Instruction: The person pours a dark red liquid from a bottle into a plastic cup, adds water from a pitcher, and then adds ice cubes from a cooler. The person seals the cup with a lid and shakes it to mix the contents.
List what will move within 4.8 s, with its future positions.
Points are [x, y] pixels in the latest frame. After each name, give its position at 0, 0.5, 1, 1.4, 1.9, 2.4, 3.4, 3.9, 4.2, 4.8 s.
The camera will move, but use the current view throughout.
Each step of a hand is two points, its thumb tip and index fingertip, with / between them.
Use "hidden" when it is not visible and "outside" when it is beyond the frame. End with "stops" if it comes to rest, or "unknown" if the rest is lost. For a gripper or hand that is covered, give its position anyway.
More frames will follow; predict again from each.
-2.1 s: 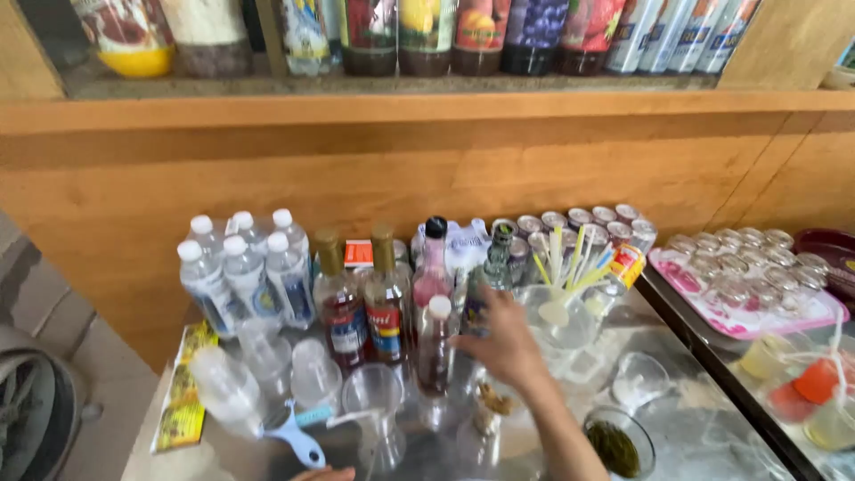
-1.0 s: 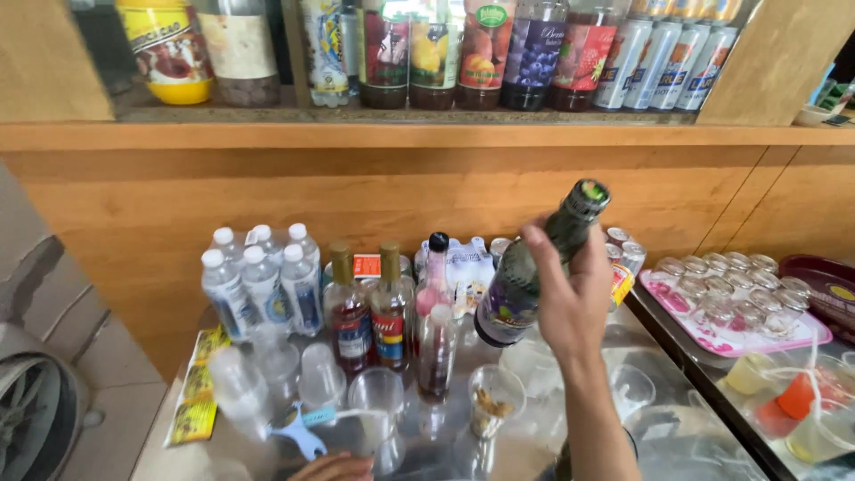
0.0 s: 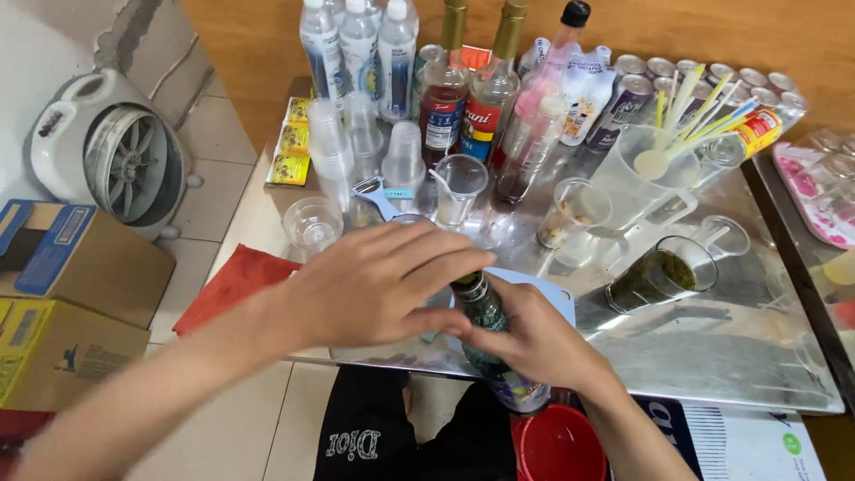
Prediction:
dark green syrup bottle with purple label: [502, 354] [514, 373] [511, 362] [496, 398] [502, 394] [511, 383] [516, 368] [516, 354] [516, 346] [517, 324]
small black screw cap: [468, 283] [465, 307] [454, 287] [458, 330] [442, 331] [444, 314] [467, 289] [460, 273] [455, 269] [426, 255]
left hand: [469, 331]/[487, 258] [469, 333]/[479, 299] [469, 301]/[475, 281] [481, 382]/[483, 301] [473, 319]/[442, 315] [463, 289]/[441, 304] [478, 319]/[480, 288] [459, 300]/[498, 260] [466, 290]/[473, 252] [442, 233]/[436, 233]
right hand: [451, 327]/[453, 294] [454, 356]/[454, 336] [446, 337]/[470, 329] [455, 400]/[462, 391] [438, 388]/[451, 391] [445, 354]/[460, 340] [450, 334]/[466, 320] [454, 315]/[467, 267] [452, 315]/[463, 280] [439, 302]/[465, 279]

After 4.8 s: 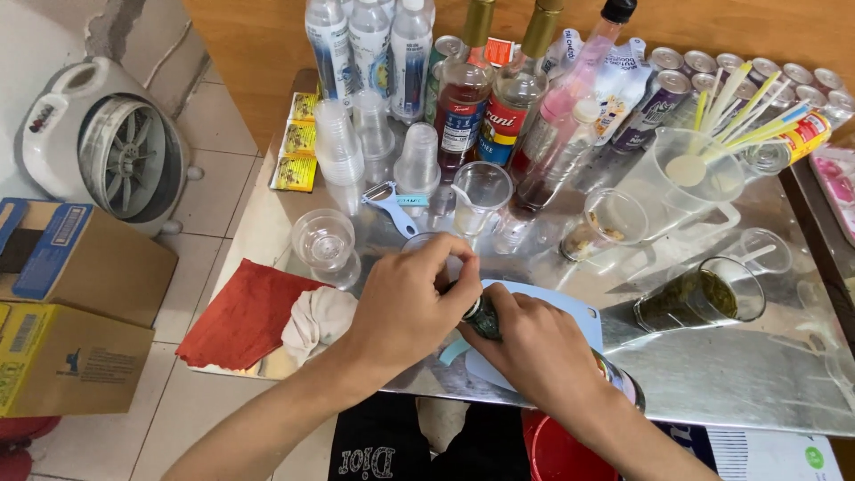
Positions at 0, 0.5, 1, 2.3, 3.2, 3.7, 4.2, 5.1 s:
dark green syrup bottle with purple label: [548, 354] [543, 337] [544, 324] [554, 296] [569, 286] [578, 283] [581, 280] [585, 276]
small black screw cap: [457, 294] [459, 277] [461, 270] [409, 269] [400, 261] stops
left hand: [474, 266]/[466, 265] [460, 295]/[480, 246] [468, 289]/[474, 252] [415, 281]/[411, 255] [408, 272]/[405, 249] stops
right hand: [463, 330]/[491, 304] [464, 318]/[491, 298] [466, 313]/[496, 293] [485, 302]/[484, 266] [491, 300]/[470, 251] [497, 300]/[474, 251] [495, 292]/[474, 251] [497, 292]/[472, 250]

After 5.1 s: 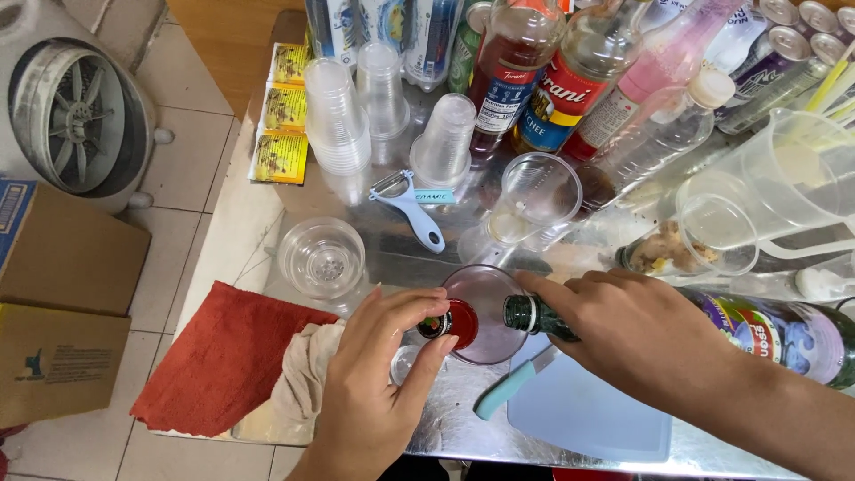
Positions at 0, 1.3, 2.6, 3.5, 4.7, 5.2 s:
right hand: [554, 336]/[518, 276] [558, 333]/[530, 275] [584, 334]/[538, 271] [571, 329]/[531, 273] [561, 326]/[523, 270] [560, 331]/[561, 323]

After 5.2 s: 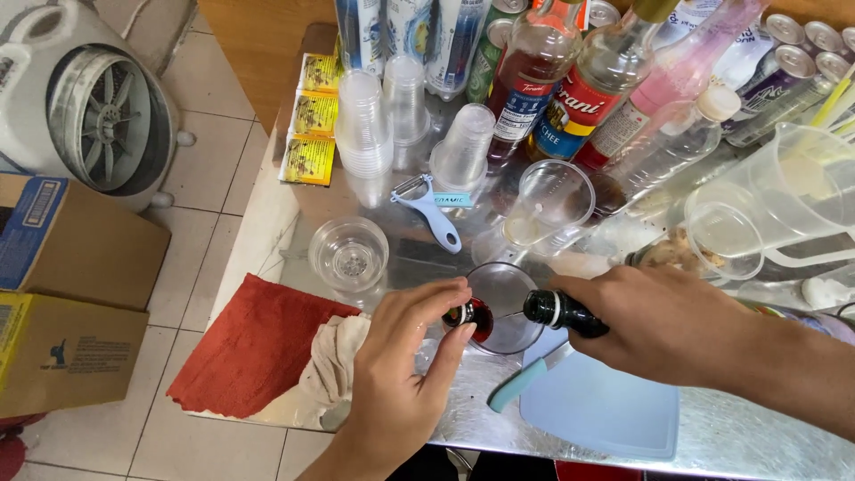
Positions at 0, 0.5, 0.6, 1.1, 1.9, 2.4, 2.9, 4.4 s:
dark green syrup bottle with purple label: [705, 325] [711, 329] [711, 329] [707, 333] [700, 340] [695, 341] [686, 341] [715, 435]
small black screw cap: [457, 313] [469, 306] [474, 305] [488, 292] [510, 302] [515, 304] [505, 300] [548, 298]
left hand: [467, 326]/[466, 294] [473, 330]/[465, 289] [477, 328]/[470, 284] [489, 315]/[483, 267] [512, 328]/[503, 279] [510, 326]/[508, 280] [500, 329]/[494, 276] [535, 328]/[565, 288]
right hand: [572, 327]/[573, 319] [573, 328]/[582, 318] [577, 327]/[583, 319] [573, 325]/[584, 320] [554, 330]/[578, 324] [564, 331]/[569, 323] [565, 331]/[567, 323] [694, 361]/[679, 333]

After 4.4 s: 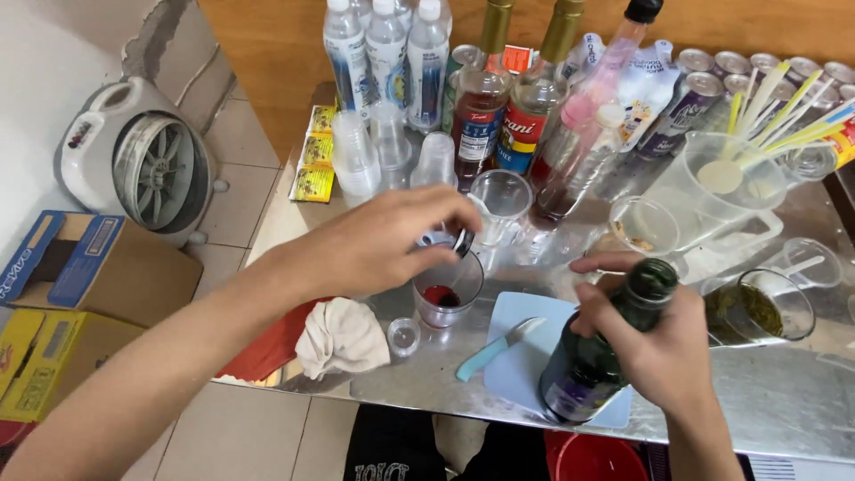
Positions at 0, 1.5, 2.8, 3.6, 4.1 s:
dark green syrup bottle with purple label: [601, 347] [606, 345] [532, 315] [533, 322] [564, 326]
small black screw cap: [462, 242] [449, 228] [451, 243] [463, 243] [518, 192]
left hand: [454, 263]/[475, 235] [437, 241]/[447, 200] [466, 229]/[463, 236] [466, 235]/[462, 201] [472, 282]/[501, 225]
right hand: [581, 290]/[574, 274] [559, 363]/[630, 315] [500, 341]/[521, 274] [498, 346]/[524, 278] [514, 353]/[546, 269]

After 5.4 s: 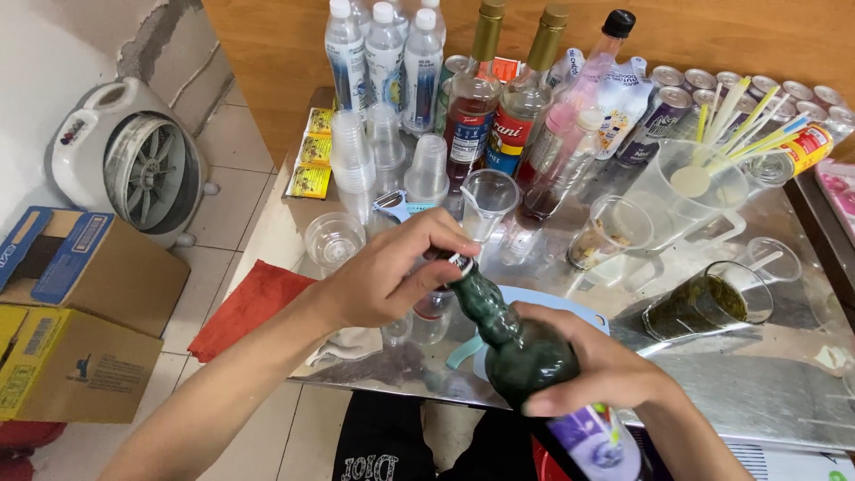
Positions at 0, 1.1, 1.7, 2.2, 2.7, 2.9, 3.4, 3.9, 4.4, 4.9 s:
dark green syrup bottle with purple label: [537, 371] [516, 374] [521, 375] [542, 377] [597, 333] [589, 329] [552, 364] [539, 373] [483, 412] [443, 428]
small black screw cap: [454, 263] [428, 275] [437, 271] [485, 272] [659, 245] [658, 249] [561, 257] [514, 266] [411, 335] hidden
red cloth: [247, 307] [247, 307] [247, 307] [247, 307] [247, 307] [252, 313] [258, 285] [227, 306] [375, 344] [374, 389]
left hand: [449, 268]/[473, 250] [452, 259]/[465, 247] [457, 251]/[484, 222] [290, 205]/[389, 204] [205, 274]/[230, 274] [296, 317]/[280, 280] [237, 284]/[238, 283] [193, 270]/[194, 259] [351, 318]/[372, 282] [398, 355]/[379, 360]
right hand: [531, 409]/[484, 342] [481, 413]/[492, 325] [497, 412]/[484, 352] [517, 415]/[521, 328] [558, 350]/[614, 293] [549, 344]/[608, 293] [519, 388]/[550, 322] [500, 392]/[522, 329] [453, 437]/[470, 356] [409, 455]/[426, 386]

